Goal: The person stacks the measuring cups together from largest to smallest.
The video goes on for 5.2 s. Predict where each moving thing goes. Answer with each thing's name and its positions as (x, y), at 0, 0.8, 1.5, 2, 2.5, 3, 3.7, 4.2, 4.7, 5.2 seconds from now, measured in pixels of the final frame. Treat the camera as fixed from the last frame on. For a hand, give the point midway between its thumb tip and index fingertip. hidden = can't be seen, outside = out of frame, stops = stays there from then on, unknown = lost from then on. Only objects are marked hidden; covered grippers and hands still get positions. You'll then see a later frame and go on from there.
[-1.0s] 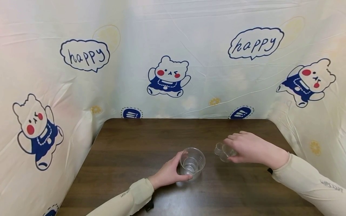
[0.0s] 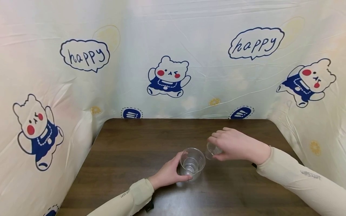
medium clear measuring cup: (213, 150) (199, 153) (193, 157) (190, 162) (190, 163) (190, 164) (189, 165) stops
right hand: (208, 151) (195, 153) (189, 159) (187, 162) (186, 163) (185, 164) (185, 165) stops

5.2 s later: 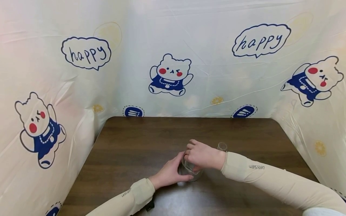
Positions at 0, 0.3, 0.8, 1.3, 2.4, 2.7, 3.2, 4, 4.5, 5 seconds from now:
right hand: (185, 166) (186, 166) (185, 166) (185, 166) (194, 156) (199, 151) (210, 144) (219, 143) (219, 146) (218, 147)

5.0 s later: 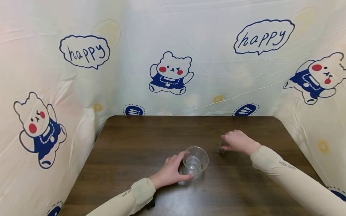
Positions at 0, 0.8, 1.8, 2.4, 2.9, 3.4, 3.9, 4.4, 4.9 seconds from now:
small clear measuring cup: (222, 147) (223, 147) (225, 149) (222, 151) (217, 150) (214, 150) (209, 149) (202, 152) (197, 156)
right hand: (219, 146) (220, 147) (222, 149) (219, 149) (215, 148) (211, 148) (206, 148) (200, 151) (195, 155)

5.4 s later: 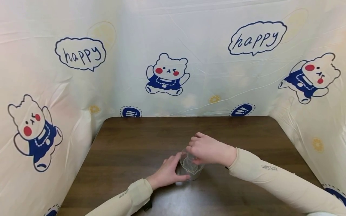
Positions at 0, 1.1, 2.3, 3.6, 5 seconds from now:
small clear measuring cup: (190, 158) (190, 164) stops

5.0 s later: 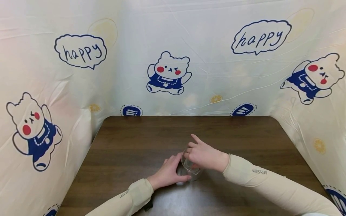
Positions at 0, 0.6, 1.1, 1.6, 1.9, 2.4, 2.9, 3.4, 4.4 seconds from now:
right hand: (185, 163) (186, 161) (193, 160) (200, 154) (202, 151) (210, 150) (216, 151) (218, 151) (215, 150)

